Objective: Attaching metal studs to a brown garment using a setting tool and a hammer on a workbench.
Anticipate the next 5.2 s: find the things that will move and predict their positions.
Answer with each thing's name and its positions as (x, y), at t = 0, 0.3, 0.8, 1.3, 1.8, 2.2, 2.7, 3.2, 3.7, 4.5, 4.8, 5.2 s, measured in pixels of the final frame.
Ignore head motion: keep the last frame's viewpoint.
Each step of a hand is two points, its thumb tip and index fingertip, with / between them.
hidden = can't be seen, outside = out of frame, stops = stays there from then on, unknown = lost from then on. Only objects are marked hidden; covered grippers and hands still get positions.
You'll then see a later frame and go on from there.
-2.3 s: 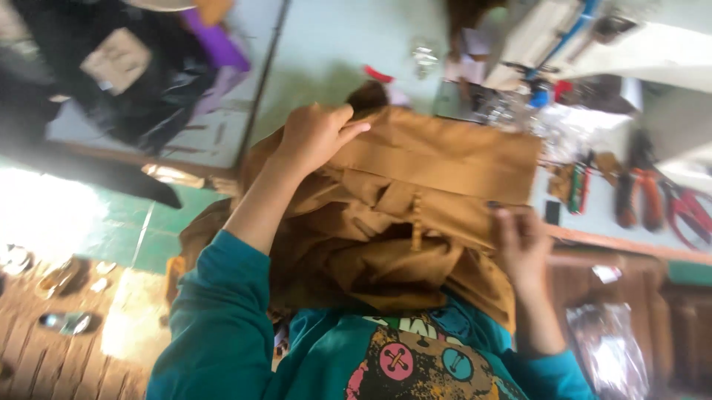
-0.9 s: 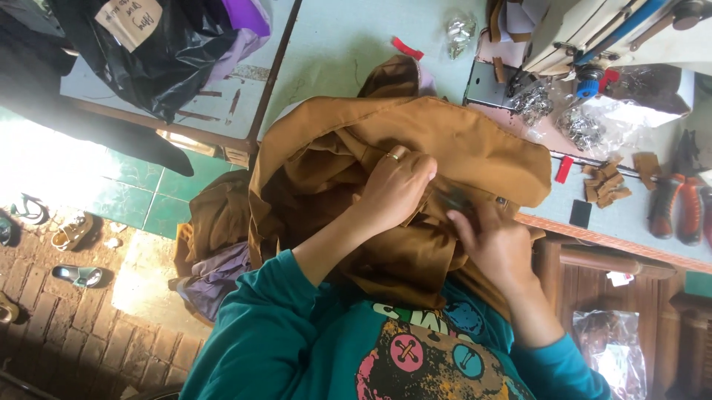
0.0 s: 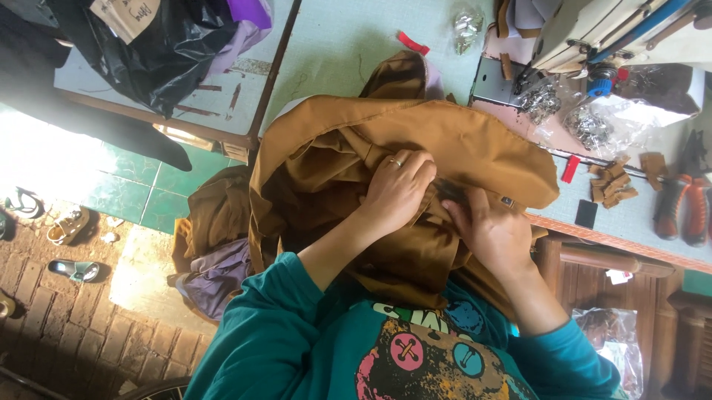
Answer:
brown garment: (395, 200) (395, 200) (398, 204) (400, 204) (395, 203) (389, 201) (388, 200) (400, 199) (409, 199) (429, 213) stops
red-handled thread snips: (451, 192) (466, 187) (490, 175) (484, 173) (455, 185) (419, 167) (481, 135) (522, 123) (563, 138) (476, 188) (551, 164) (522, 127)
left hand: (427, 173)/(429, 174) (435, 201)/(432, 188) (436, 190)/(432, 193) (413, 226)/(399, 224) (408, 155)/(405, 155) (401, 146)/(399, 144) (346, 125)/(358, 116) (395, 144)/(409, 107) (420, 100)/(400, 116) (463, 122)/(476, 116) (470, 117)/(485, 115) (460, 156)/(459, 140)
right hand: (448, 202)/(472, 198) (461, 200)/(484, 195) (490, 180)/(494, 175) (476, 183)/(490, 180) (446, 195)/(464, 176) (418, 178)/(435, 169) (466, 134)/(487, 131) (519, 128)/(535, 138) (553, 132)/(560, 148) (453, 172)/(459, 163) (507, 153)/(498, 158) (477, 131)/(476, 134)

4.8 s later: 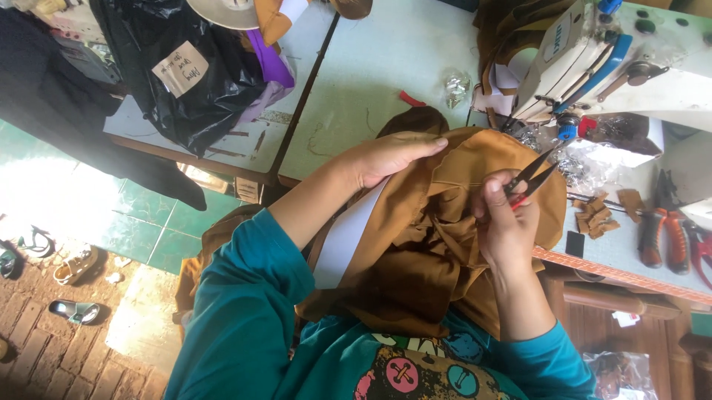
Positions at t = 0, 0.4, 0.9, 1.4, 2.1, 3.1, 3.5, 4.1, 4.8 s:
brown garment: (428, 228) (431, 229) (430, 229) (430, 225) (416, 220) (432, 230) (444, 229) (447, 229) (423, 214)
red-handled thread snips: (527, 183) (501, 154) (469, 188) (473, 185) (500, 150) (549, 198) (518, 214) (510, 215) (514, 192)
left hand: (459, 148)/(472, 148) (453, 181)/(452, 167) (444, 163)/(441, 162) (449, 158)/(446, 159) (371, 143)/(382, 145) (455, 146)/(472, 138) (473, 151)/(491, 148) (479, 160)/(494, 163) (403, 118)/(389, 111)
right hand: (492, 178)/(486, 183) (466, 160)/(465, 162) (453, 197)/(470, 182) (449, 194)/(478, 183) (463, 165)/(488, 134) (529, 175)/(534, 193) (505, 222)/(527, 224) (493, 220)/(506, 209) (475, 187)/(490, 170)

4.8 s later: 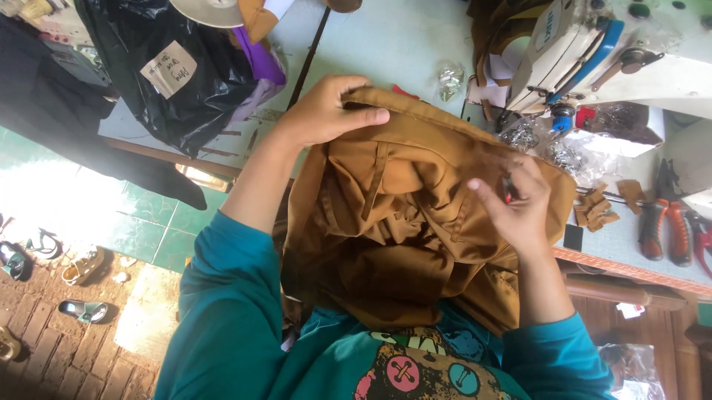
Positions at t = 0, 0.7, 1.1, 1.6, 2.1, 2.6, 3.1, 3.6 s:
brown garment: (414, 211) (409, 205) (422, 209) (422, 212) (436, 215) stops
red-handled thread snips: (507, 187) (477, 167) (532, 146) (571, 200) (477, 196) (472, 179) (475, 192) (462, 210)
left hand: (388, 114)/(376, 107) (390, 108)/(390, 98) (371, 160)/(381, 133) (385, 137)/(369, 150) (418, 137)/(428, 147) (417, 149)/(413, 141) (441, 193)/(437, 190) (436, 189)/(437, 190)
right hand: (467, 183)/(482, 164) (441, 168)/(463, 161) (522, 136)/(516, 125) (526, 173)/(539, 171) (439, 197)/(448, 179) (449, 182)/(447, 190) (447, 191)/(449, 183) (452, 217)/(461, 201)

